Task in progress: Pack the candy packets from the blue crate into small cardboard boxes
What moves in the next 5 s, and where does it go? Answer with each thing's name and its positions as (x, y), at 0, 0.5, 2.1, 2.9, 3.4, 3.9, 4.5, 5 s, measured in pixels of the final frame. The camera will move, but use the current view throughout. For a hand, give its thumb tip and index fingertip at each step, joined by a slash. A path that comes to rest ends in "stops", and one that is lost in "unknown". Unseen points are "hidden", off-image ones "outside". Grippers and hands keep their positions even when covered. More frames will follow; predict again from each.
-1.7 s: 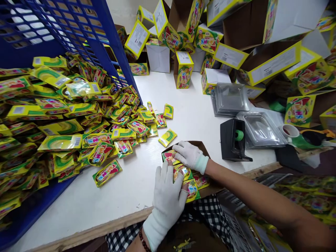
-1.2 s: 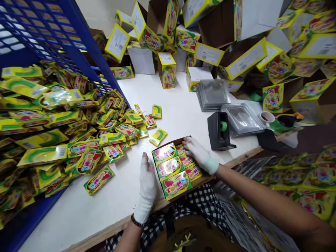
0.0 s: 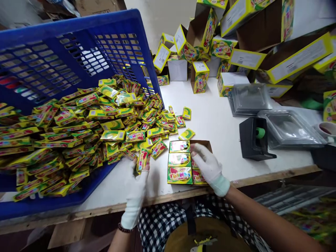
yellow candy packet: (143, 161) (207, 168) (203, 175) (203, 175) hidden hidden hidden hidden
yellow candy packet: (159, 148) (159, 148) (207, 154) (198, 159) hidden hidden hidden hidden
yellow candy packet: hidden (144, 169) (144, 169) (143, 166) (173, 145) (200, 160) (201, 155) (197, 157)
left hand: (149, 165)/(141, 158) (185, 175)/(188, 162) (188, 162)/(183, 151) (149, 171)/(135, 164) (177, 156)/(166, 142) (187, 147)/(189, 150) (188, 159)/(190, 150) (188, 160)/(189, 151)
right hand: (189, 156)/(188, 146) (208, 167)/(210, 165) (204, 155)/(202, 149) (202, 162)/(197, 157) (189, 153)/(186, 151) (203, 145)/(201, 146) (200, 164)/(201, 153) (194, 149)/(193, 149)

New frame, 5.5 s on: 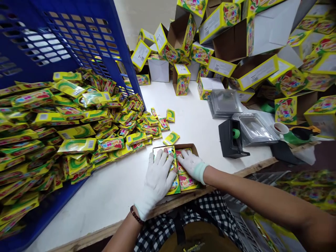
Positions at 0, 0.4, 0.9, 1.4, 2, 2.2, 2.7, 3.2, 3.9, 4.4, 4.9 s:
yellow candy packet: (136, 139) (135, 138) (182, 161) (190, 179) hidden hidden hidden hidden hidden hidden hidden
yellow candy packet: (111, 144) (111, 144) (111, 144) (134, 147) (177, 154) (188, 158) (186, 165) (188, 168) (188, 168) hidden hidden
yellow candy packet: hidden hidden hidden hidden (121, 163) (125, 162) (130, 162) (152, 159) (185, 154) hidden hidden
yellow candy packet: hidden hidden hidden hidden (137, 145) (137, 145) (137, 145) (137, 145) (137, 145) (137, 140) (153, 149)
left hand: (174, 168)/(174, 157) (132, 143)/(134, 137) (144, 154)/(147, 146) unknown
right hand: (185, 161)/(180, 158) (185, 165)/(179, 160) (182, 165)/(181, 157) (192, 183)/(185, 175) (181, 160)/(174, 153) (193, 159)/(188, 157) (189, 167)/(182, 159) (178, 150)/(171, 145) (188, 150)/(185, 148) (187, 158)/(182, 151) (182, 159)/(178, 152)

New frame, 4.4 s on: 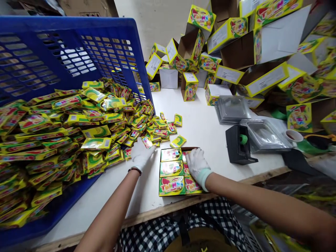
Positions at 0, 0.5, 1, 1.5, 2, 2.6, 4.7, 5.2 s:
yellow candy packet: (147, 141) (162, 148) (175, 157) (176, 156) (197, 152) (195, 183) hidden hidden
yellow candy packet: (96, 143) (96, 143) (96, 143) (96, 143) (96, 143) (96, 143) (97, 147) (142, 148)
left hand: (154, 146)/(140, 138) (163, 155)/(156, 144) (176, 164)/(168, 151) (177, 166)/(170, 152) (191, 163)/(180, 146) (175, 175)/(175, 167) (121, 150)/(113, 147) (132, 150)/(131, 150)

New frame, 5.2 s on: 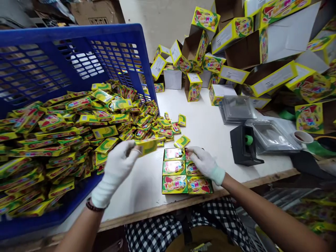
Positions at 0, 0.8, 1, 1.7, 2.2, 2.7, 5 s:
yellow candy packet: (147, 146) (189, 156) hidden hidden hidden hidden hidden
yellow candy packet: hidden (120, 152) (120, 152) (129, 153) (189, 165) (199, 178) hidden
left hand: (138, 148)/(137, 149) (175, 155)/(174, 149) (158, 151)/(156, 145) (134, 155)/(126, 148) (189, 172)/(184, 154) (138, 151)/(131, 145) (173, 152)/(175, 148)
right hand: (188, 153)/(185, 150) (191, 154)/(191, 153) (193, 157)/(190, 154) (197, 161)/(192, 158) (201, 157)/(196, 141) (196, 170)/(192, 167) (194, 171)/(189, 168)

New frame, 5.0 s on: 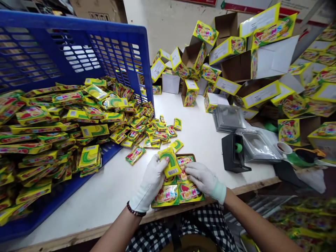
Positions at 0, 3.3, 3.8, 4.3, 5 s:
clear plastic lid: (258, 146) (258, 139) (257, 144) (222, 144) (179, 182)
right hand: (188, 176)/(183, 173) (253, 138)/(251, 138) (244, 143)/(243, 145) (255, 136)/(251, 140) (190, 156)/(186, 156)

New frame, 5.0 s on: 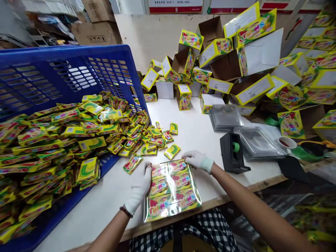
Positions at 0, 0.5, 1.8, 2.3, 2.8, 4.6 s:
open cardboard candy box: (172, 189) (172, 189) (172, 186) (172, 187) (169, 185) (186, 159)
clear plastic lid: (172, 189) (173, 187) (173, 184) (174, 185) (171, 182) (187, 158)
left hand: (150, 164)/(151, 165) (194, 177)/(195, 166) (197, 182)/(195, 164) (192, 174)/(195, 163) (166, 207)/(180, 203) (192, 181)/(196, 178)
right hand: (184, 161)/(181, 161) (200, 200)/(193, 183) (229, 180)/(231, 184) (194, 178)/(197, 179) (248, 161)/(245, 161) (205, 171)/(208, 168)

